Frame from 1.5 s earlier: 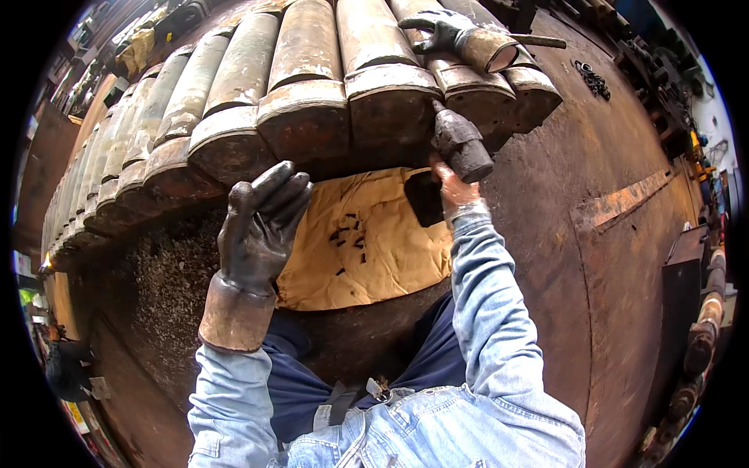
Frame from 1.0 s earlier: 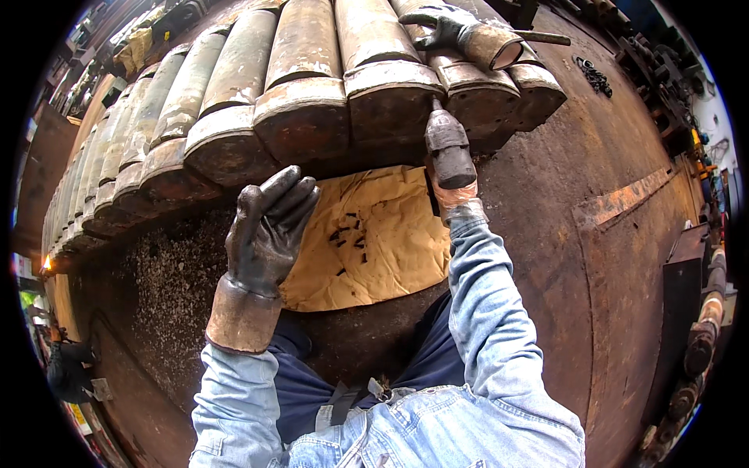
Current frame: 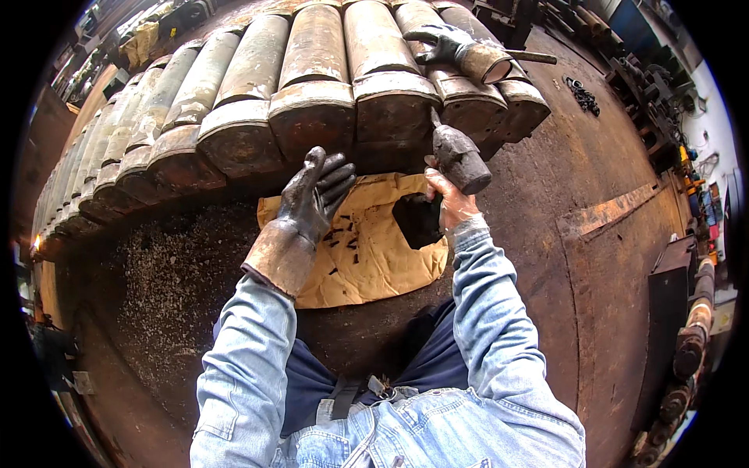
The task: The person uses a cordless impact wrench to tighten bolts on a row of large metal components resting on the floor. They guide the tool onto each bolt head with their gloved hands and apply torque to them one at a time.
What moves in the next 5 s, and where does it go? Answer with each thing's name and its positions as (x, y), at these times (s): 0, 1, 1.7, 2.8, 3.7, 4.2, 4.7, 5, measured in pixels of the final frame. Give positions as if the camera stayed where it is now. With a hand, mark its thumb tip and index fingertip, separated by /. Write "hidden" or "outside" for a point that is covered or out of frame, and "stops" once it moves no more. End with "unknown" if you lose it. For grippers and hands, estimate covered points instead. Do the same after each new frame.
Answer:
cordless impact wrench: (452, 170) (448, 159) (461, 174) (524, 201) (442, 221) (418, 235) (416, 248) (431, 235)
handful of small black bolts: hidden hidden hidden hidden (374, 187) (368, 207) hidden hidden
left hand: (313, 148)/(338, 159) (336, 147)/(357, 158) (349, 139)/(370, 156) (386, 250)/(387, 235) (355, 182)/(370, 175) (353, 194)/(370, 188) (371, 210)/(376, 208) (359, 189)/(379, 195)
right hand: (427, 175)/(428, 166) (426, 161)/(435, 146) (438, 176)/(431, 170) (515, 207)/(509, 201) (422, 239)/(425, 230) (400, 253)/(399, 232) (414, 256)/(411, 234) (413, 257)/(406, 232)

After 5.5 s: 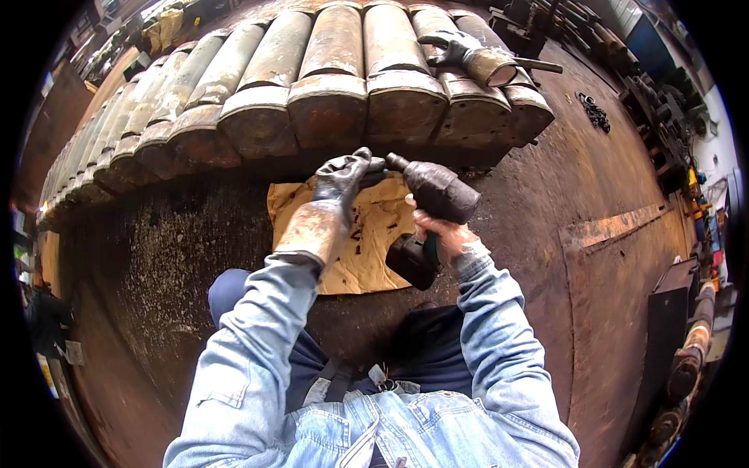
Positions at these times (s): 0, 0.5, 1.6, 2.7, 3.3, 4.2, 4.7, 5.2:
cordless impact wrench: (435, 204) (458, 174) (443, 174) (450, 183) (408, 211) (405, 207) (404, 206) (418, 190)
left hand: (370, 156)/(378, 162) (279, 142)/(308, 144) (273, 145)/(310, 147) (335, 138)/(354, 154) (363, 145)/(385, 155) (355, 144)/(362, 149) (355, 141)/(364, 148) (355, 157)/(354, 159)
right hand: (420, 219)/(415, 210) (439, 177)/(436, 177) (422, 177)/(435, 160) (429, 190)/(430, 190) (390, 227)/(388, 212) (386, 225)/(385, 217) (387, 223)/(385, 215) (398, 201)/(401, 192)

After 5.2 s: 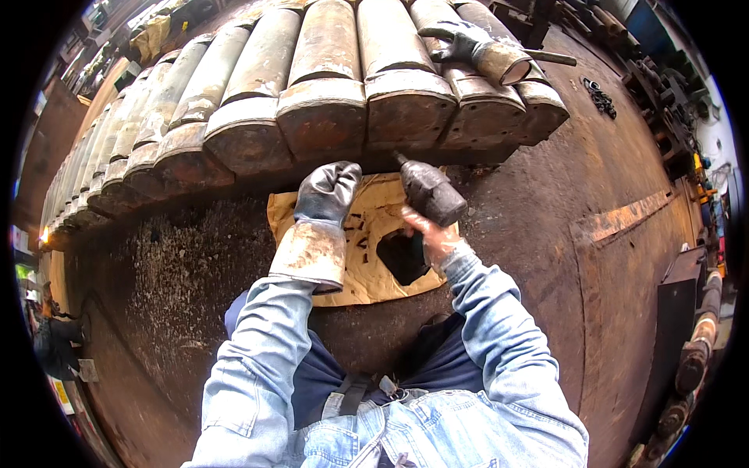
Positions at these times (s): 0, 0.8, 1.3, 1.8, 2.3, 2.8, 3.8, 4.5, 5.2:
cordless impact wrench: (427, 202) (426, 190) (419, 186) (418, 186) (431, 193) (427, 185) (441, 198) (427, 201) (406, 208)
left hand: (356, 169)/(355, 169) (366, 187)/(353, 171) (361, 189)/(351, 175) (361, 185)/(354, 174) (360, 175)/(360, 181) (365, 164)/(359, 169) (417, 152)/(426, 149) (385, 143)/(399, 137) (352, 160)/(353, 149)
right hand: (406, 215)/(409, 204) (408, 196)/(407, 196) (428, 177)/(417, 175) (412, 186)/(416, 178) (412, 205)/(413, 206) (409, 196)/(418, 184) (421, 210)/(427, 204) (408, 220)/(410, 211) (386, 229)/(381, 222)

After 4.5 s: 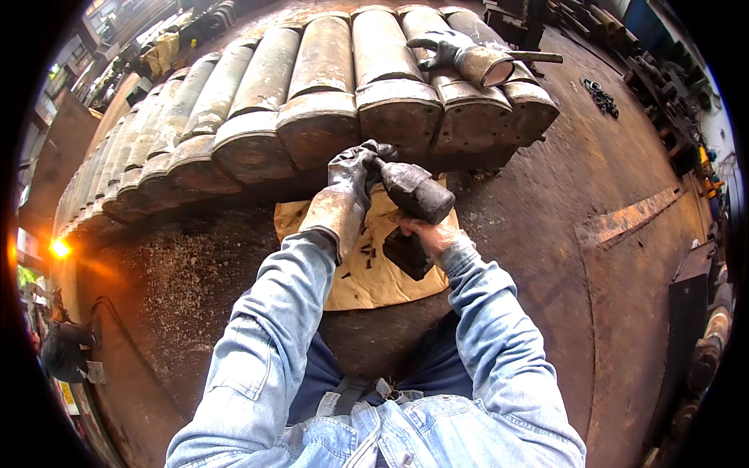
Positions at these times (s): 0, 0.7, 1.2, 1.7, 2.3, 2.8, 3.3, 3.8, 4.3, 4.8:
cordless impact wrench: (414, 202) (394, 209) (393, 208) (404, 188) (392, 185) (390, 181) (391, 179) (393, 184) (399, 186) (401, 193)
left hand: (373, 150)/(385, 143) (341, 166)/(340, 155) (338, 165)/(338, 157) (342, 175)/(332, 171) (326, 171)/(323, 166) (326, 178)/(323, 172) (327, 177)/(326, 174) (331, 163)/(332, 171) (343, 164)/(342, 169) (357, 151)/(358, 158)
right hand: (396, 221)/(399, 212) (376, 230)/(370, 224) (372, 230)/(372, 218) (379, 197)/(385, 195) (374, 199)/(376, 192) (383, 186)/(383, 181) (389, 184)/(390, 175) (374, 194)/(385, 180) (377, 198)/(387, 185) (379, 201)/(387, 190)

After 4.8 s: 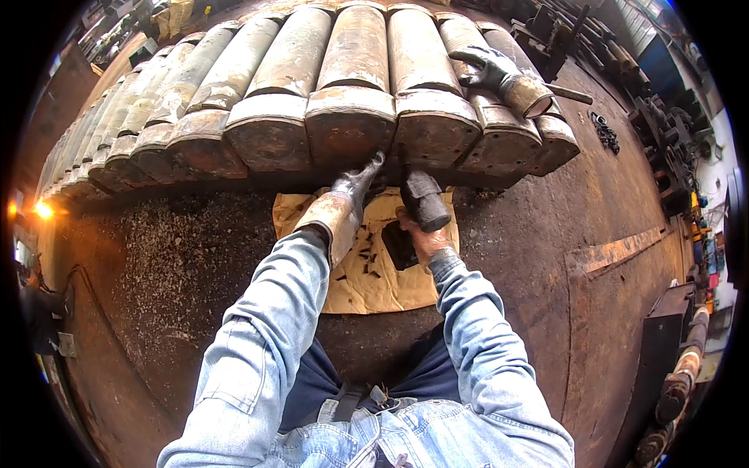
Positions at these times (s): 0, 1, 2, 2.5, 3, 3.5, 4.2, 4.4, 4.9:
cordless impact wrench: (421, 206) (435, 214) (441, 181) (418, 169) (416, 170) (420, 170) (429, 193) (425, 214) (424, 222)
left hand: (383, 156)/(379, 162) (413, 155)/(423, 165) (313, 146)/(333, 153) (284, 151)/(313, 161) (298, 157)/(324, 168) (308, 146)/(330, 156) (350, 145)/(362, 155) (365, 141)/(387, 164) (379, 144)/(416, 164)
right hand: (399, 212)/(406, 200) (419, 220)/(418, 196) (415, 183)/(415, 172) (399, 180)/(403, 167) (403, 180)/(411, 166) (408, 180)/(415, 167) (409, 203)/(410, 187) (401, 228)/(402, 215) (400, 249)/(401, 230)

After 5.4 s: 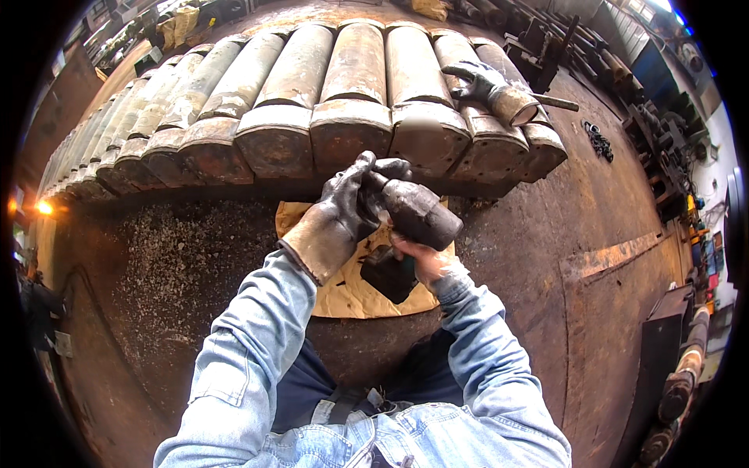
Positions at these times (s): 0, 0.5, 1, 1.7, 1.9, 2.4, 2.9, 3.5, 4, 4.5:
cordless impact wrench: (414, 223) (412, 222) (413, 214) (399, 186) (392, 179) (389, 178) (399, 179) (402, 210) (396, 228) (394, 230)
left hand: (372, 155)/(398, 165) (366, 148)/(387, 160) (364, 164)/(367, 168) (343, 190)/(333, 184) (342, 191)/(334, 184) (331, 189)/(331, 185) (341, 172)/(341, 172) (351, 156)/(364, 169) (360, 161)/(382, 172) (349, 164)/(360, 166)
right hand: (396, 245)/(396, 226) (390, 242)/(386, 224) (391, 229)/(392, 211) (374, 187)/(382, 175) (382, 190)/(386, 173) (377, 188)/(386, 177) (384, 194)/(392, 178) (380, 226)/(382, 211) (374, 240)/(374, 230) (373, 245)/(374, 234)

